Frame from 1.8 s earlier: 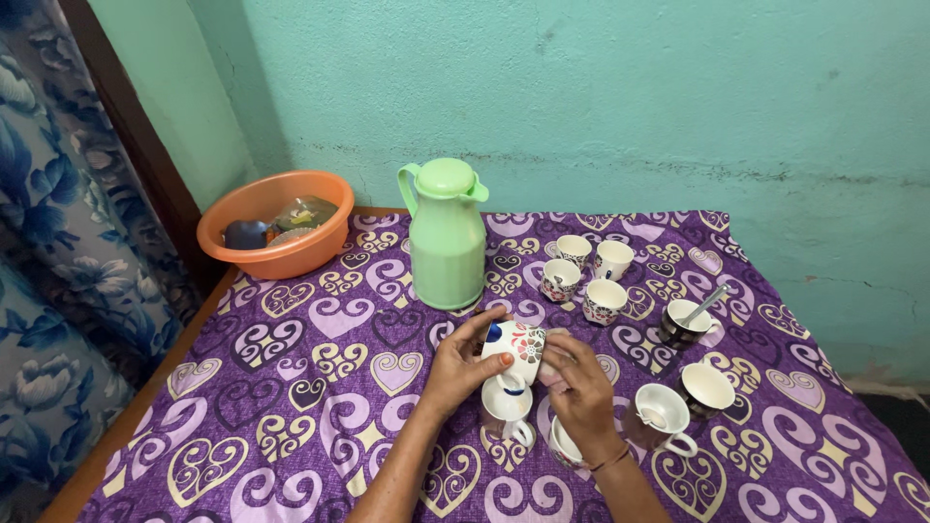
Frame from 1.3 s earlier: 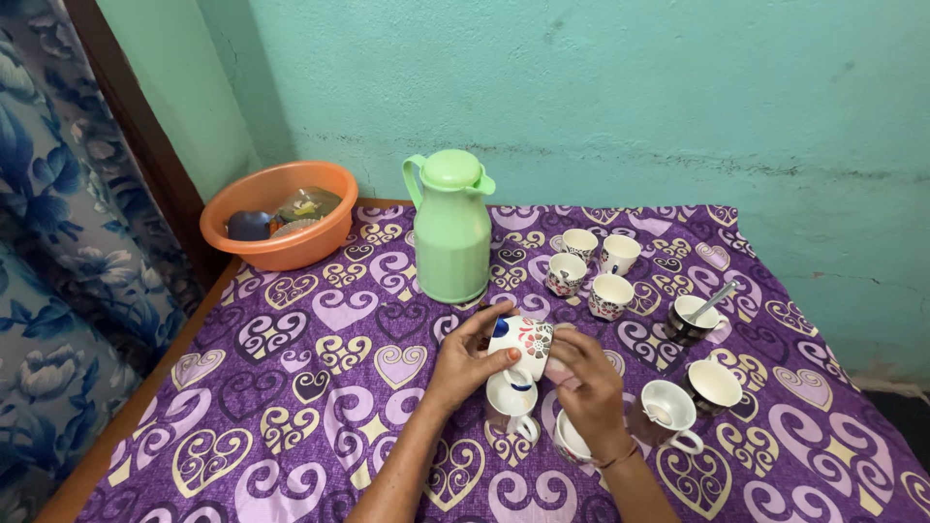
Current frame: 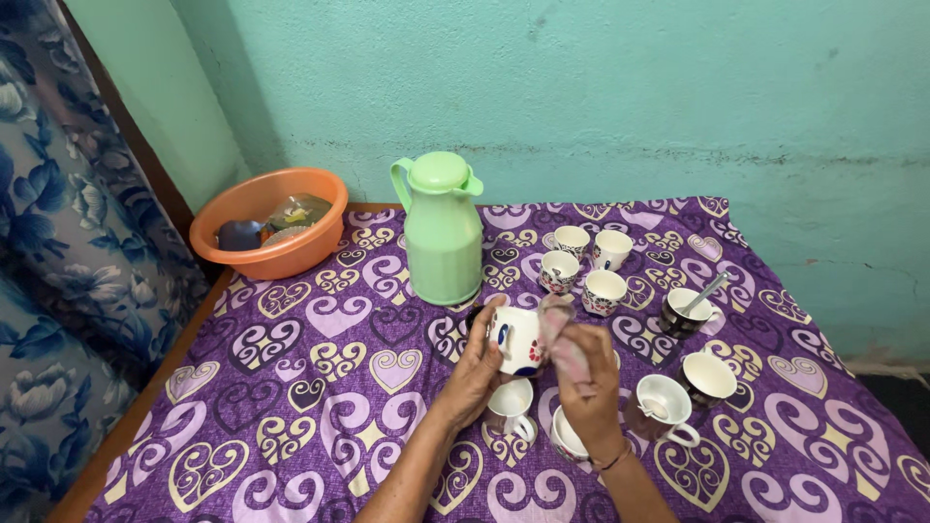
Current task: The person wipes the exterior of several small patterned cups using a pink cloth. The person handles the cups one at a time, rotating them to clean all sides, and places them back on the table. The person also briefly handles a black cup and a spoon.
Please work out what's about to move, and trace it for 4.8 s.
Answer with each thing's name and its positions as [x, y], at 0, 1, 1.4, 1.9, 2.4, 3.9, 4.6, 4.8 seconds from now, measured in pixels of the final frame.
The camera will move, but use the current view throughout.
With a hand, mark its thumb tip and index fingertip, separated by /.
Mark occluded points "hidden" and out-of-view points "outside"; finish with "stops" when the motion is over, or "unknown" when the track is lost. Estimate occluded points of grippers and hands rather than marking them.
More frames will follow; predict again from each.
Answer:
white floral cup with blue base: [517, 341] [513, 328] [509, 326] [523, 325] [525, 339] [494, 314] [504, 321] [507, 323]
pink cloth: [564, 341] [550, 350] [542, 350] [557, 339] [574, 336] [513, 365] [549, 360] [547, 365]
left hand: [494, 343]/[499, 300] [506, 345]/[485, 293] [509, 343]/[490, 298] [494, 332]/[500, 300] [504, 358]/[484, 296] [469, 325]/[498, 319] [489, 331]/[505, 314] [491, 334]/[507, 318]
right hand: [559, 358]/[559, 330] [548, 368]/[553, 341] [540, 372]/[536, 351] [559, 362]/[551, 338] [568, 358]/[572, 325] [508, 386]/[508, 364] [529, 366]/[550, 348] [531, 377]/[553, 349]

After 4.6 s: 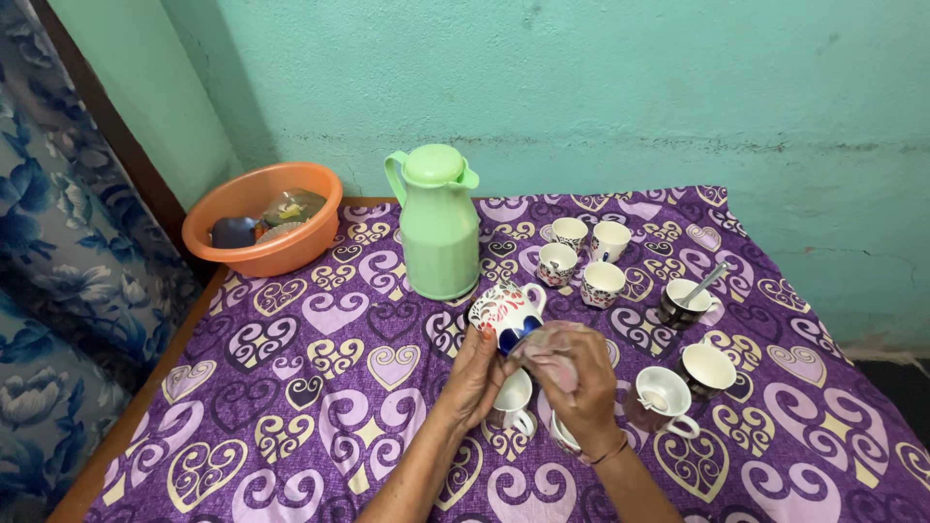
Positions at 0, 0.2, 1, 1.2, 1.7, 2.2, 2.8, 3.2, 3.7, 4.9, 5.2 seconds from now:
white floral cup with blue base: [504, 315] [507, 318] [505, 315] [515, 321] [510, 319] [499, 309] [518, 334] [524, 354] [520, 353] [509, 337] [520, 338]
pink cloth: [549, 354] [547, 360] [539, 357] [550, 363] [547, 361] [565, 343] [555, 359] hidden hidden hidden hidden
left hand: [489, 325]/[505, 309] [491, 329]/[507, 312] [487, 329]/[508, 320] [499, 333]/[513, 313] [492, 330]/[514, 315] [516, 339]/[487, 289] [516, 371]/[528, 321] [535, 385]/[508, 320] [525, 357]/[516, 315] [504, 334]/[499, 299] [520, 353]/[508, 301]
right hand: [530, 361]/[551, 343] [532, 372]/[553, 344] [533, 369]/[539, 348] [541, 372]/[551, 351] [541, 369]/[548, 352] [567, 348]/[562, 329] [537, 363]/[536, 343] [547, 377]/[532, 357] [539, 373]/[540, 372] [528, 371]/[514, 350] [531, 373]/[519, 361]

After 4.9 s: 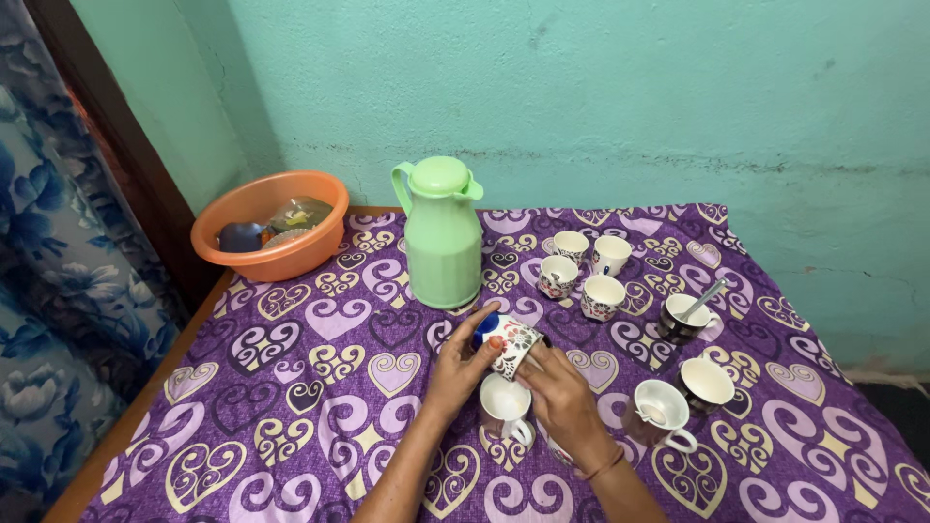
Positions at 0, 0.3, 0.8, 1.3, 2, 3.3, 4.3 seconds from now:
white floral cup with blue base: [507, 344] [518, 345] [514, 330] [510, 327] [508, 325] [512, 327] [502, 334]
pink cloth: hidden hidden [533, 380] [525, 377] [540, 356] [545, 355] [532, 364]
left hand: [502, 341]/[498, 306] [518, 360]/[506, 309] [502, 344]/[492, 318] [494, 333]/[490, 300] [518, 348]/[479, 292] [510, 342]/[488, 298] [495, 342]/[486, 298]
right hand: [525, 379]/[512, 357] [529, 381]/[517, 369] [513, 388]/[519, 369] [512, 389]/[518, 374] [536, 371]/[533, 337] [540, 372]/[538, 346] [528, 376]/[529, 352]

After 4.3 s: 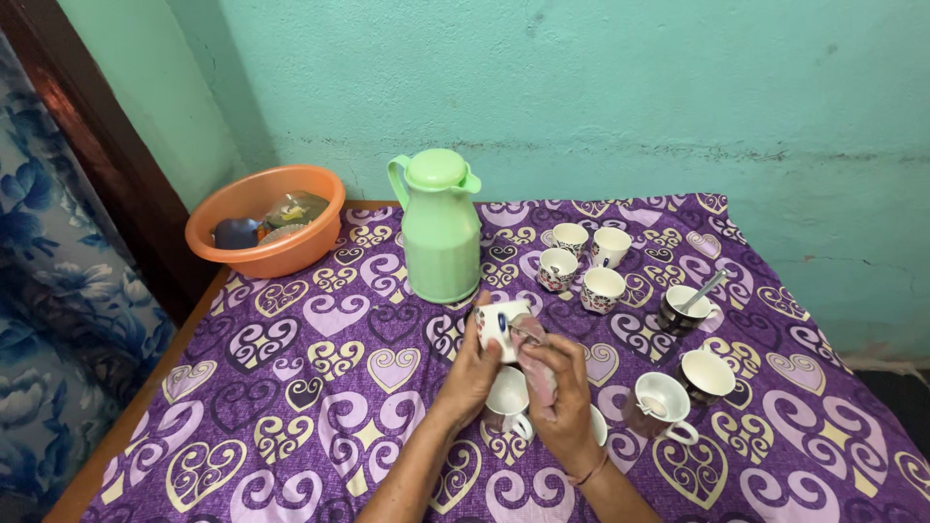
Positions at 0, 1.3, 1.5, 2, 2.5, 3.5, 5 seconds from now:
white floral cup with blue base: [503, 328] [524, 337] [535, 340] [530, 340] [520, 257] [575, 224] [565, 226]
white floral cup with blue base: [568, 240] [568, 240] [568, 240] [568, 240] [568, 240] [623, 199] [583, 322]
pink cloth: [533, 359] [568, 339] [584, 333] [575, 332] [633, 259] [640, 213] hidden
dark amber glass cup: hidden hidden hidden hidden [532, 350] [532, 350] [529, 320]
left hand: [495, 337]/[486, 293] [525, 354]/[509, 302] [529, 360]/[504, 301] [535, 371]/[509, 302] [539, 286]/[505, 226] [577, 244]/[563, 205] [524, 313]/[520, 301]
right hand: [529, 371]/[530, 347] [551, 357]/[559, 332] [575, 340]/[571, 313] [569, 344]/[569, 321] [623, 256]/[614, 238] [642, 212]/[634, 205] [595, 341]/[602, 337]

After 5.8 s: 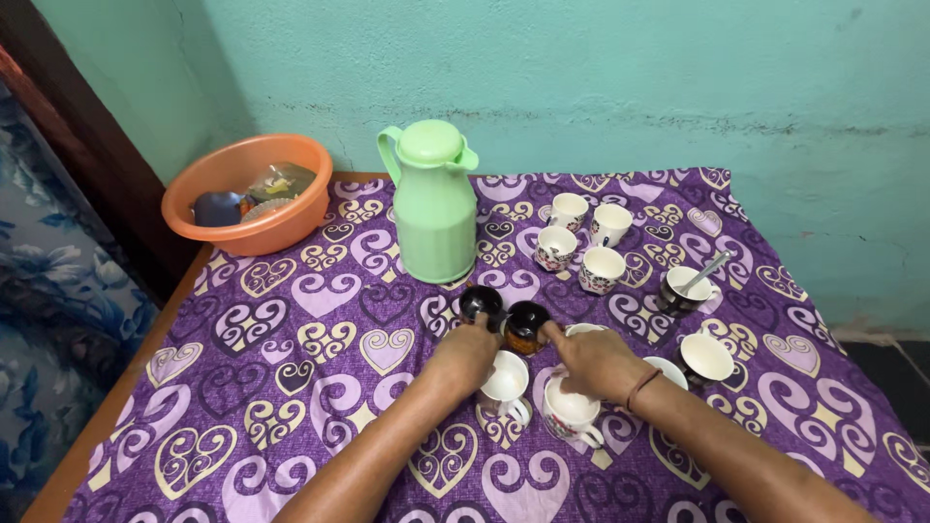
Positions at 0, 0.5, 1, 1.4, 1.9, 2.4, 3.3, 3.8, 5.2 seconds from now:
white floral cup with blue base: [583, 336] [562, 325] [513, 357] [505, 377] [518, 375] [518, 375] [523, 372] [520, 373] [547, 344]
pink cloth: hidden hidden hidden hidden [707, 372] [681, 400] [691, 309] [657, 384] [562, 371]
white cup with handle: [503, 381] [497, 375] [438, 404] [426, 404] stops
cream patterned cup with handle: [571, 405] [543, 377] [489, 412] [492, 420] stops
dark amber glass cup: [481, 307] [480, 313] [430, 339] [414, 348] stops
dark amber glass cup: [526, 325] [522, 327] [470, 360] stops
brown cup with white interior and spoon: [664, 378] [664, 378] [664, 378] [664, 378] [663, 384] [638, 390] [551, 418] stops
dark cup with cream interior: [703, 362] [703, 362] [703, 362] [703, 362] [706, 354] [683, 368] [615, 406] stops
black cup with spoon: [683, 291] [683, 291] [683, 291] [683, 291] [683, 291] [683, 291] [683, 289] [650, 356] [660, 362]
left hand: [481, 366]/[491, 347] [481, 350]/[481, 351] [426, 374]/[426, 377] [411, 388]/[427, 370] [629, 428]/[648, 389] [627, 419]/[624, 402] [513, 399]/[529, 383] [516, 403]/[517, 389] [549, 375]/[551, 359]
right hand: [566, 384]/[546, 335] [543, 354]/[532, 330] [484, 389]/[492, 377] [508, 380]/[495, 358] [707, 380]/[703, 366] [678, 395]/[681, 390] [680, 312]/[693, 289] [652, 379]/[655, 368] [556, 384]/[550, 359]

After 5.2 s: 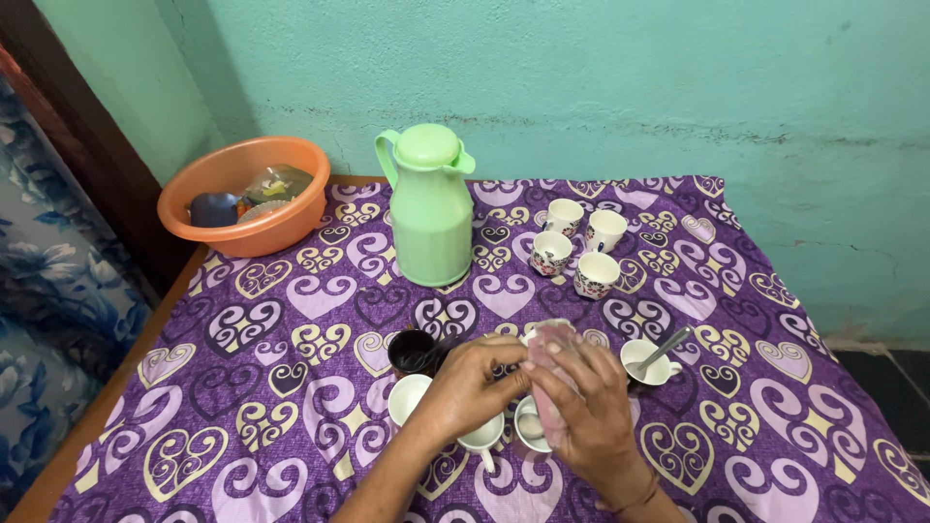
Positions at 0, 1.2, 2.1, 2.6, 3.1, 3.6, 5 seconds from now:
white floral cup with blue base: [538, 346] [529, 322] [533, 311] [524, 294] [535, 304] [532, 311] [517, 326]
pink cloth: [551, 373] [542, 322] [616, 340] [572, 328] [587, 314] [570, 321] hidden
left hand: [538, 378]/[541, 361] [518, 332]/[525, 321] [503, 331]/[516, 314] [496, 318]/[497, 300] [500, 318]/[509, 310] [523, 329]/[504, 277] [526, 344]/[504, 283]
right hand: [545, 387]/[539, 361] [515, 361]/[530, 314] [631, 348]/[618, 329] [561, 347]/[572, 336] [575, 330]/[585, 319] [527, 346]/[557, 313] [537, 356]/[524, 341]

